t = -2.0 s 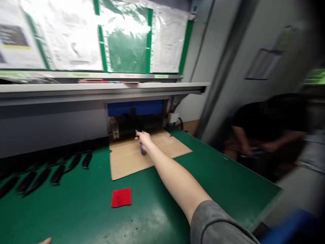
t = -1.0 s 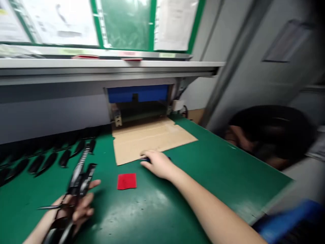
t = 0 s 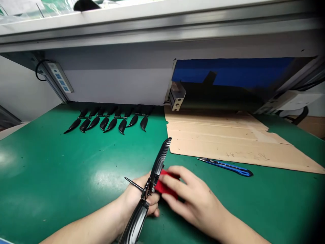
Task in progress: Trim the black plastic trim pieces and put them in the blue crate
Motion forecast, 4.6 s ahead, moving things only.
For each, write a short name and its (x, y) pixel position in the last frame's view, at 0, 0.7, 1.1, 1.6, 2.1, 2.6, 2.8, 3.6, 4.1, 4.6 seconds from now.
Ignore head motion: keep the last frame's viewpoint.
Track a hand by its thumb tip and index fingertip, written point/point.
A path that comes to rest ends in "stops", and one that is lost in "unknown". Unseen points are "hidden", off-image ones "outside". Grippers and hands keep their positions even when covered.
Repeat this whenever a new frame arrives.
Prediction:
red square pad: (166, 184) (172, 185) (185, 168) (180, 184) (190, 192) (204, 197) (211, 199) stops
black plastic runner stem: (140, 188) (142, 190) (137, 190) (141, 196) (142, 200) (160, 238) (162, 216) (164, 185) (171, 175) (153, 167)
large black ribbed trim piece: (135, 224) (135, 229) (120, 228) (132, 235) (136, 239) outside outside (163, 223) (199, 222) hidden
large black ribbed trim piece: hidden hidden (136, 234) (143, 235) hidden hidden hidden (139, 209) (135, 204) (131, 199)
small black ribbed trim piece: hidden hidden (160, 179) (167, 176) hidden hidden hidden (221, 156) (186, 175) (151, 185)
small black ribbed trim piece: (161, 159) (163, 163) (157, 161) (164, 168) (166, 172) (168, 204) (170, 208) (184, 167) (153, 152) (167, 143)
left hand: (153, 173)/(160, 187) (157, 175)/(160, 194) (159, 175)/(176, 186) (162, 180)/(167, 194) (164, 182)/(175, 185) (176, 220)/(164, 166) (185, 229)/(173, 174) (160, 176)/(152, 188) (168, 186)/(167, 194) (142, 154)/(142, 167)
right hand: (167, 194)/(159, 181) (170, 197)/(160, 186) (189, 176)/(178, 159) (189, 191)/(170, 179) (198, 188)/(177, 193) (170, 221)/(171, 203) (173, 211)/(177, 204) (205, 156)/(204, 159) (183, 177)/(182, 168) (163, 214)/(169, 182)

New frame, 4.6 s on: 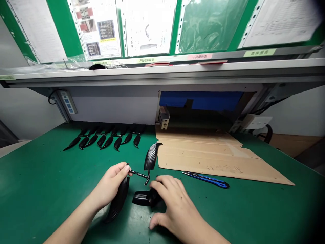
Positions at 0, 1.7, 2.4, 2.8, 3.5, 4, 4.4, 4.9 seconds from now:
blue utility knife: (207, 180) (207, 180) (207, 180) (207, 180) (195, 169) (189, 184) (194, 182) (190, 188)
black plastic runner stem: (138, 174) (138, 182) hidden hidden hidden hidden hidden hidden
large black ribbed trim piece: hidden hidden (140, 184) (156, 206) (153, 214) (148, 209) (149, 214) (149, 214)
large black ribbed trim piece: (118, 199) hidden (138, 195) (161, 211) (149, 228) hidden hidden hidden
small black ribbed trim piece: (152, 156) (152, 179) stops
left hand: (130, 163)/(130, 175) (147, 187)/(155, 189) (109, 151)/(112, 146) (163, 215)/(167, 197) (154, 194)/(162, 186) (155, 199)/(156, 215) (156, 204)/(159, 221) (153, 205)/(155, 222)

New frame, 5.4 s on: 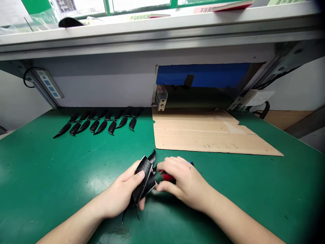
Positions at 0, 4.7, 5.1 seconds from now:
blue utility knife: (187, 166) outside (166, 158)
right hand: (156, 186)/(159, 174) outside (153, 177)/(154, 151)

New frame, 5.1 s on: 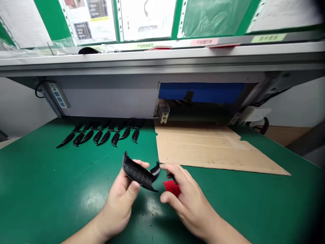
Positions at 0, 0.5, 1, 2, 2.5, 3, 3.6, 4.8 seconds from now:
blue utility knife: (172, 176) (192, 173) (198, 182) (168, 188) (191, 188) (177, 186) (191, 174) (191, 179)
small black ribbed trim piece: (139, 174) (148, 182) (149, 187) (146, 188) (147, 189) (139, 185) (150, 171) (142, 201)
small black ribbed trim piece: (155, 170) (155, 170) (155, 170) (155, 170) (155, 170) (155, 170) (154, 169) (146, 184)
left hand: (136, 178)/(140, 162) (147, 188)/(147, 169) (146, 191)/(149, 176) (150, 184)/(145, 182) (151, 184)/(150, 186) (140, 175)/(140, 170) (158, 181)/(151, 172) (147, 185)/(147, 170)
right hand: (160, 196)/(159, 167) (169, 200)/(162, 179) (167, 202)/(173, 197) (165, 207)/(161, 188) (164, 206)/(168, 201) (165, 184)/(169, 188) (174, 171)/(169, 159) (167, 197)/(161, 182)

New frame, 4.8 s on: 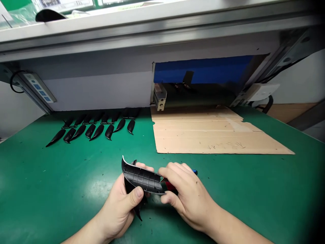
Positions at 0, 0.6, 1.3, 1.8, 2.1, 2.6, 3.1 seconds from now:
blue utility knife: (193, 174) (202, 180) (176, 194) (171, 186) (173, 189) (176, 192) (165, 198)
small black ribbed trim piece: (137, 203) (131, 182) (129, 186) (137, 195) (142, 196) (141, 195) hidden
small black ribbed trim piece: (143, 179) (144, 185) (145, 190) (144, 173) (146, 174) (146, 174) (139, 179)
left hand: (142, 184)/(142, 166) (143, 193)/(143, 172) (144, 196)/(142, 172) (141, 170)/(143, 160) (139, 170)/(145, 163) (135, 168)/(142, 161) (120, 159)/(134, 153)
right hand: (165, 199)/(159, 177) (162, 200)/(170, 195) (167, 209)/(174, 201) (160, 188)/(159, 179) (159, 183)/(166, 189) (160, 186)/(163, 192) (152, 193)/(157, 197)

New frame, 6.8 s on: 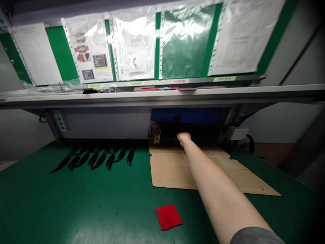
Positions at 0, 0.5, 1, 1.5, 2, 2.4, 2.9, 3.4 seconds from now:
blue utility knife: (184, 149) (182, 153) (175, 150) (168, 228) (207, 208) (189, 202) stops
red square pad: (169, 217) (169, 217) (169, 217) (169, 217) (169, 217) (164, 212) (152, 212) (155, 212)
black trim pieces on runner: (178, 127) (173, 129) (173, 128) (133, 174) (117, 205) (118, 212) (124, 225) (130, 221)
right hand: (175, 130)/(176, 130) (173, 137)/(173, 139) (171, 130)/(171, 132) (155, 214)/(158, 215) (176, 203)/(172, 191) (161, 218)/(156, 206) (153, 226)/(144, 210) (154, 223)/(146, 210)

